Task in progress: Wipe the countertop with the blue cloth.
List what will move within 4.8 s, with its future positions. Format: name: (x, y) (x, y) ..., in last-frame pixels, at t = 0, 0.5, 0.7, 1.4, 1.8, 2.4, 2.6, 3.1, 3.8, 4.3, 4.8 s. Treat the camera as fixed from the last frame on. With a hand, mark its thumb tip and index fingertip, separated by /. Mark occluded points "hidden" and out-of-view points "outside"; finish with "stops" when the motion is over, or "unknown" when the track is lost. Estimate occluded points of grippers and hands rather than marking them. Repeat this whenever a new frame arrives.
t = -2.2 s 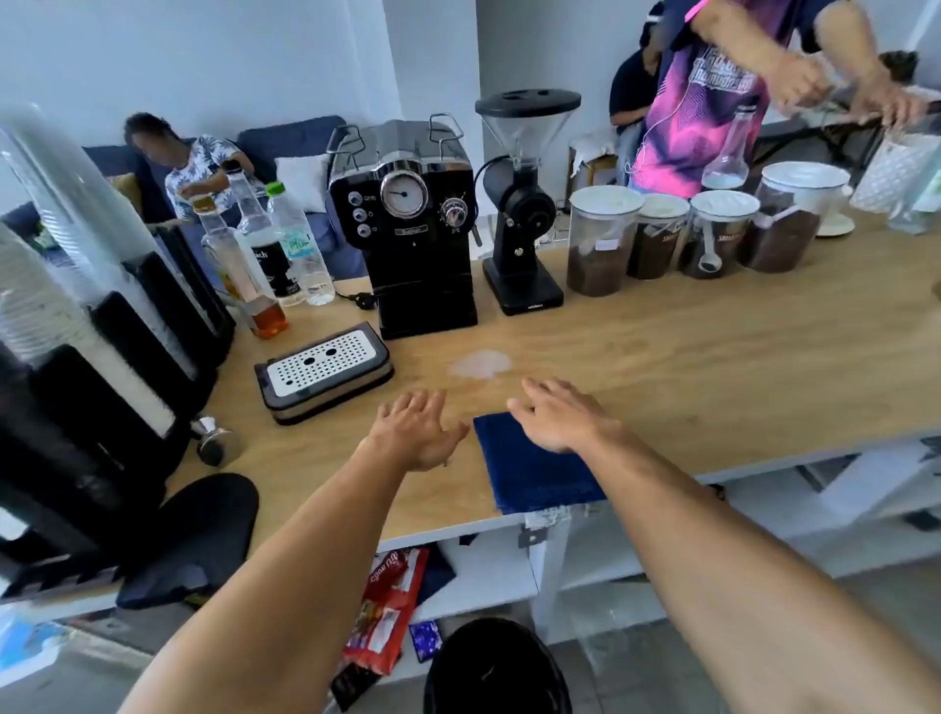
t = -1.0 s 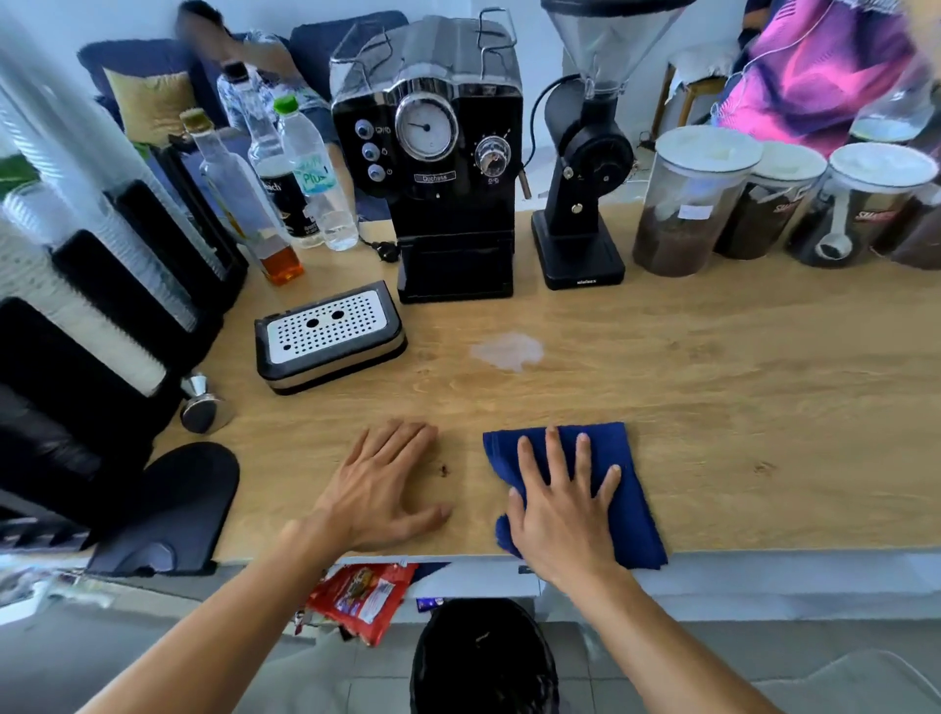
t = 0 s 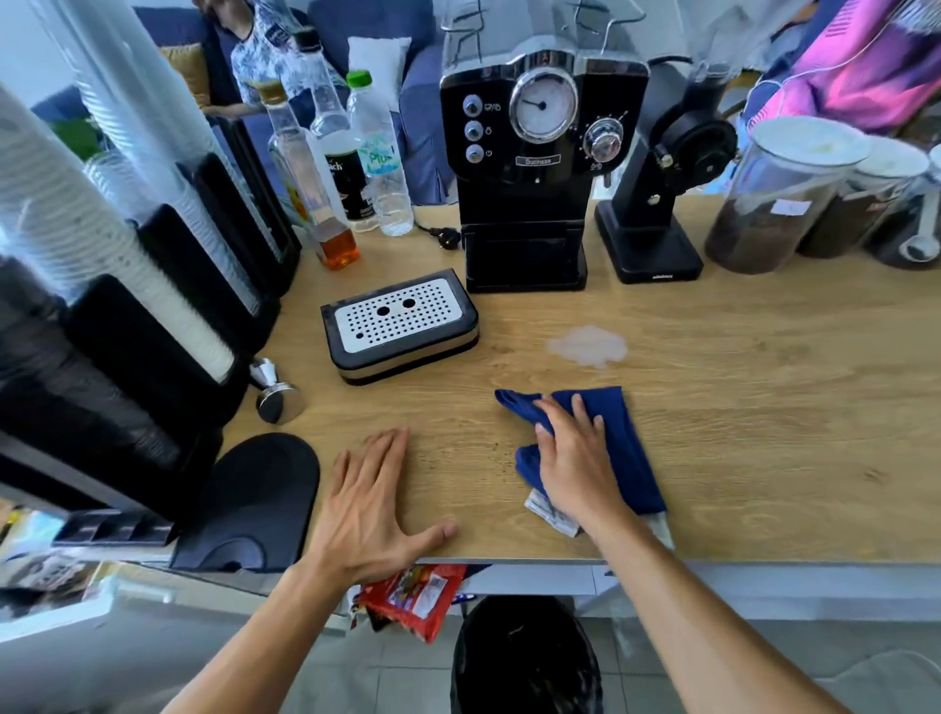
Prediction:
blue cloth: (588, 450) (586, 471) (548, 437) (523, 434) (539, 469) (509, 470) (503, 455) (489, 465) (468, 463) (431, 457) (410, 451)
left hand: (453, 524)/(402, 423) (443, 524)/(396, 423) (441, 525)/(395, 420) (441, 525)/(390, 417) (430, 530)/(373, 420) (426, 532)/(372, 426) (418, 535)/(362, 427) (403, 535)/(350, 429) (373, 549)/(325, 439) (362, 554)/(303, 438) (353, 559)/(297, 438)
right hand: (542, 423)/(539, 398) (546, 432)/(548, 409) (502, 407)/(498, 383) (474, 408)/(468, 389) (496, 436)/(496, 411) (461, 449)/(456, 423) (459, 422)/(456, 401) (437, 450)/(432, 425) (417, 452)/(408, 428) (377, 449)/(369, 429) (346, 442)/(344, 416)

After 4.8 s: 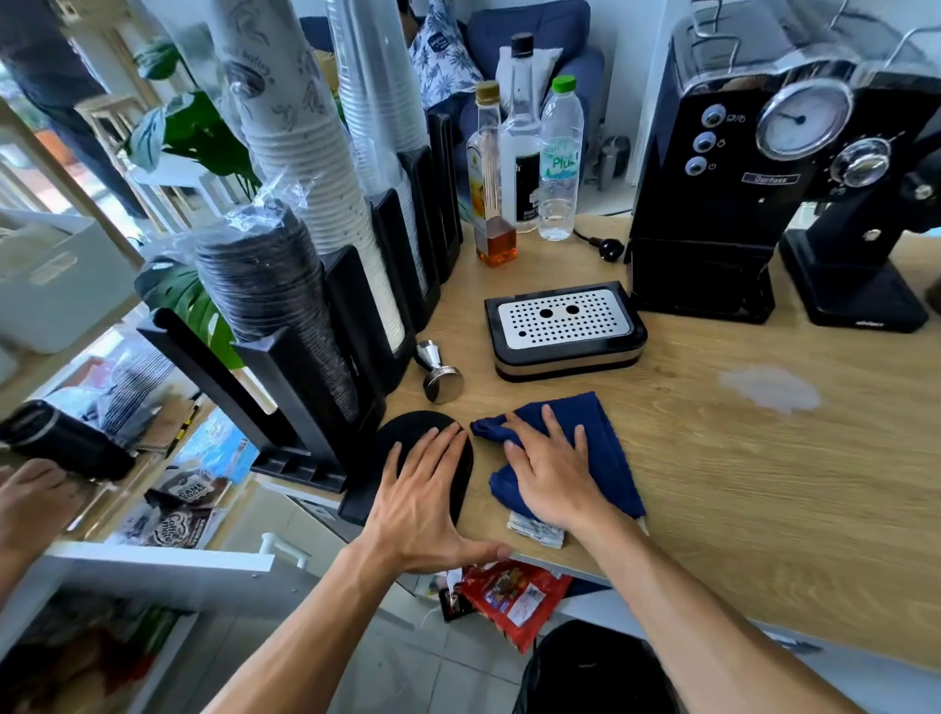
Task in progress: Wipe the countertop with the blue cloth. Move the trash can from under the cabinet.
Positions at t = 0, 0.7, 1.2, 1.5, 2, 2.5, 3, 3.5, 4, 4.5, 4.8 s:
blue cloth: (565, 459) (608, 488) (656, 501) (659, 509) (643, 497) (642, 481) stops
black lined trash can: (594, 674) (594, 674) (594, 674) (594, 674) (594, 674) (594, 674) (594, 674) (601, 709) outside outside outside
left hand: (513, 554)/(463, 423) (558, 578)/(509, 430) (596, 592)/(547, 432) (595, 589)/(548, 432) (575, 587)/(538, 438) (617, 654)/(568, 677) outside/(547, 713) (536, 710)/(519, 680) (523, 703)/(517, 690) outside/(513, 707) outside
right hand: (509, 436)/(503, 410) (571, 498)/(556, 449) (603, 512)/(617, 448) (602, 519)/(620, 454) (648, 495)/(651, 459) (788, 657)/(771, 703) outside outside outside outside outside

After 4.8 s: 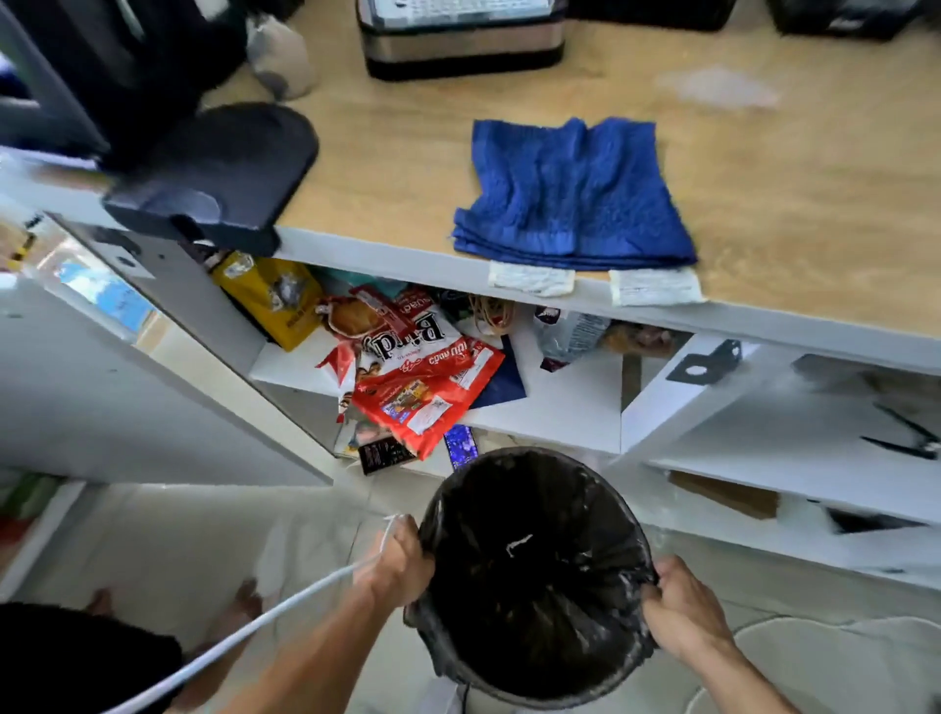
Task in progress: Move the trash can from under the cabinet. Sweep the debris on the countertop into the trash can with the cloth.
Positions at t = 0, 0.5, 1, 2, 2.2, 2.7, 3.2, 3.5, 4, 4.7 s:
blue cloth: (570, 197) (570, 197) (570, 197) (570, 197) (544, 224) (560, 230) (535, 290) (650, 221) (569, 248) (604, 229)
black lined trash can: (532, 577) (535, 573) (472, 478) (515, 392) (516, 399) (514, 417) (505, 413) stops
left hand: (426, 541)/(419, 529) (378, 557)/(368, 552) (279, 435)/(273, 458) (362, 329)/(362, 339) (369, 333)/(366, 338) (372, 343)/(354, 326) (374, 331)/(365, 312) (372, 327)/(362, 314) (370, 322)/(363, 301) (368, 322)/(363, 305)
right hand: (645, 580)/(649, 572) (701, 602)/(699, 584) (691, 488)/(681, 483) (684, 134)/(658, 120) (527, 158)/(552, 99) (481, 169)/(505, 108) (498, 257)/(470, 213) (714, 70)/(694, 0) (547, 164)/(528, 132) (641, 107)/(633, 71)

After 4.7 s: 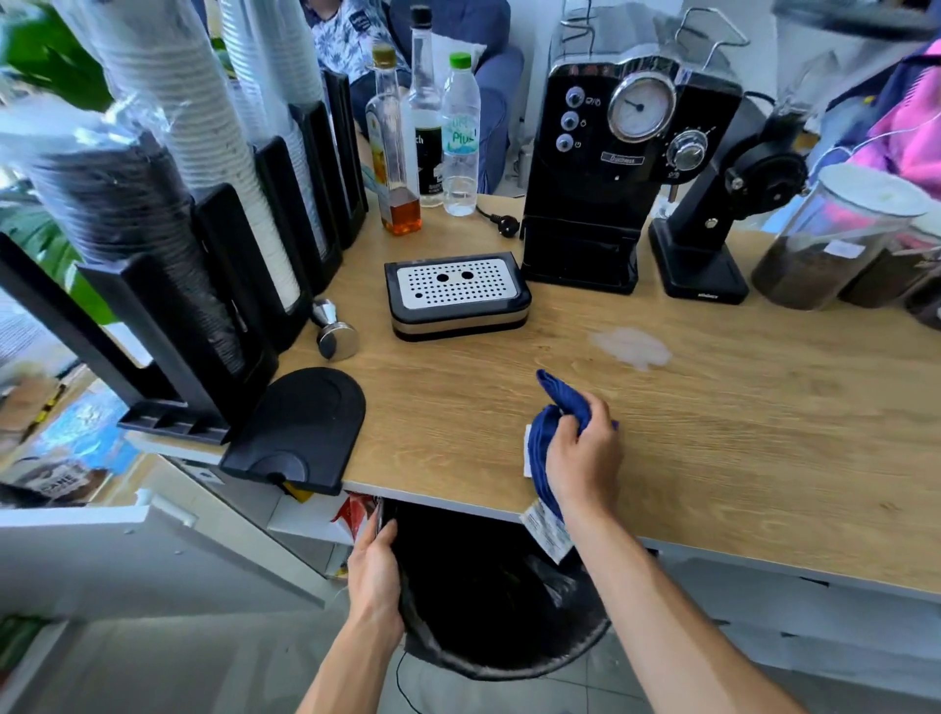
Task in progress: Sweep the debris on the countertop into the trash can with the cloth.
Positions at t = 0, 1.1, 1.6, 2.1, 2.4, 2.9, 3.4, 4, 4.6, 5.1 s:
blue cloth: (559, 446) (534, 462) (463, 412) (501, 502) (479, 437) (438, 428) (484, 498) (549, 585) (622, 605) (556, 600)
black lined trash can: (494, 586) (485, 585) (482, 582) (472, 586) (472, 592) (470, 585) (469, 591) stops
left hand: (395, 526)/(387, 503) (389, 524)/(381, 500) (375, 514)/(365, 495) (374, 520)/(367, 496) (372, 524)/(364, 499) (366, 518)/(358, 497) (371, 526)/(369, 500) (383, 532)/(382, 503) (387, 528)/(388, 495) (388, 524)/(388, 494)
right hand: (574, 415)/(569, 388) (551, 439)/(536, 404) (438, 399)/(415, 376) (481, 511)/(447, 496) (473, 408)/(460, 382) (410, 425)/(383, 400) (457, 526)/(427, 504) (568, 554)/(561, 506) (663, 588)/(675, 568) (584, 562)/(577, 535)

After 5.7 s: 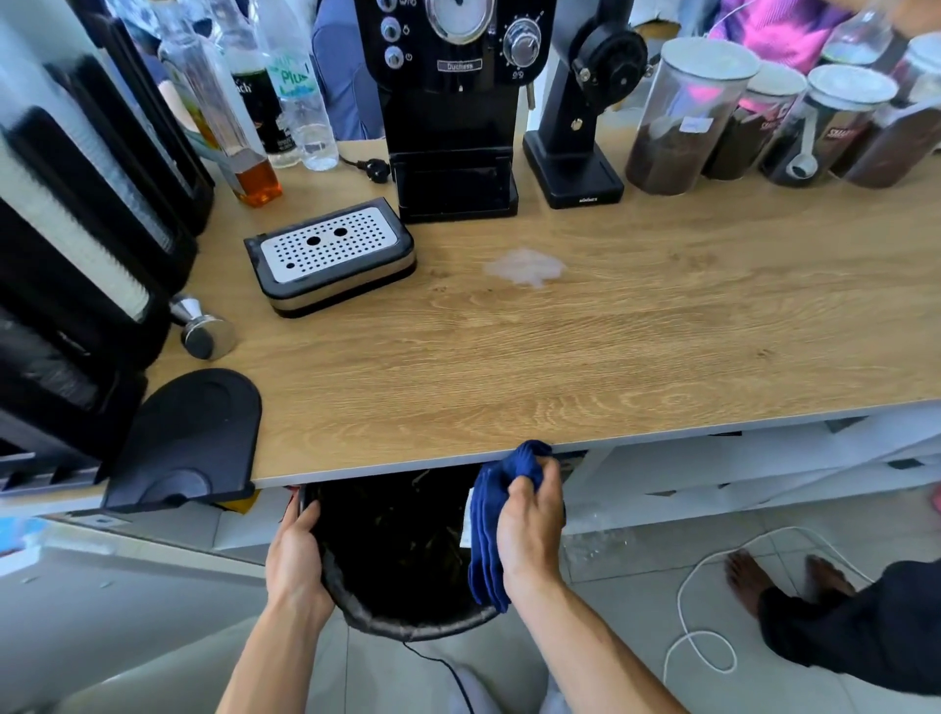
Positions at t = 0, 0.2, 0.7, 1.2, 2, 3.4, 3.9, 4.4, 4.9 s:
blue cloth: (498, 518) (469, 527) (475, 552) (425, 533) (415, 525) (324, 543) (324, 522) (298, 544) (316, 448)
black lined trash can: (419, 549) (428, 550) (421, 552) (412, 551) (401, 551) (376, 552) (379, 551) (374, 551) (382, 554)
left hand: (320, 507)/(317, 481) (319, 509)/(315, 483) (309, 510)/(306, 483) (290, 518)/(290, 489) (276, 527)/(280, 493) (243, 545)/(242, 511) (244, 543)/(242, 511) (238, 545)/(243, 512) (257, 539)/(252, 508)
right hand: (523, 481)/(514, 460) (485, 484)/(473, 479) (495, 526)/(476, 506) (442, 492)/(423, 486) (434, 492)/(413, 487) (326, 517)/(303, 511) (330, 503)/(301, 495) (303, 528)/(274, 505) (323, 430)/(292, 409)

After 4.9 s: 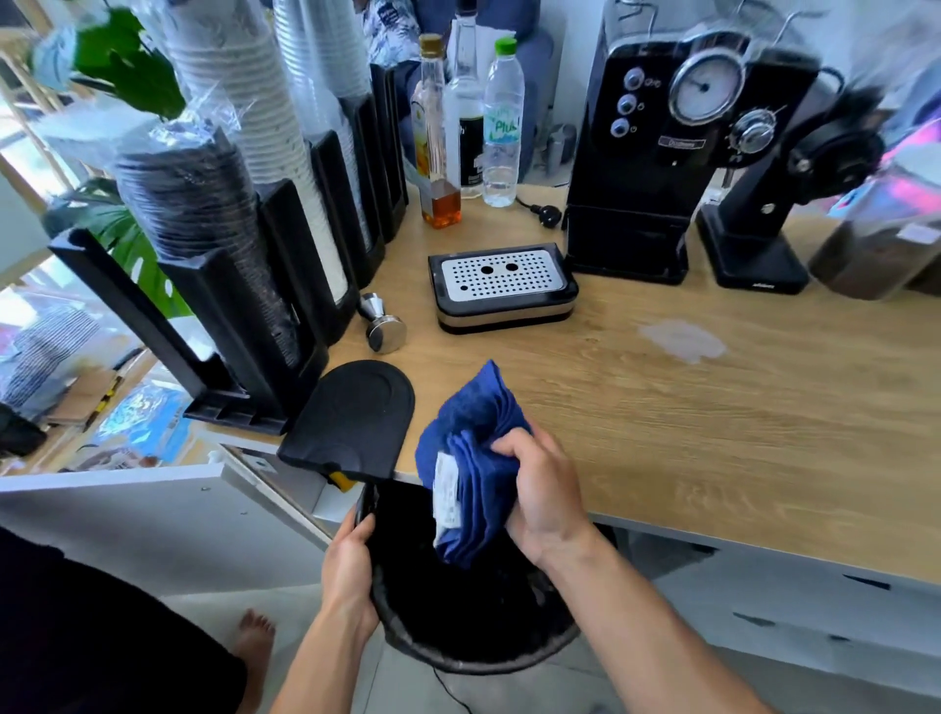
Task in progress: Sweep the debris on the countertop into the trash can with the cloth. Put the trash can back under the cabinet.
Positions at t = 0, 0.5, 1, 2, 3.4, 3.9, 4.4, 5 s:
blue cloth: (470, 462) (515, 414) (532, 421) stops
black lined trash can: (482, 580) (499, 576) (505, 584) (512, 619) (544, 683) (540, 658) (546, 659) (590, 701)
left hand: (377, 523)/(382, 494) (389, 522)/(391, 491) (387, 532)/(390, 498) (389, 585)/(390, 539) (475, 679)/(480, 647) (471, 674)/(483, 633) (511, 649)/(498, 633) (564, 639)/(574, 656)
right hand: (489, 449)/(472, 424) (544, 400)/(530, 373) (592, 416)/(592, 382) (632, 592)/(623, 557) (605, 686)/(605, 658) (605, 676)/(605, 636) (593, 665)/(602, 625) (622, 673)/(619, 617)

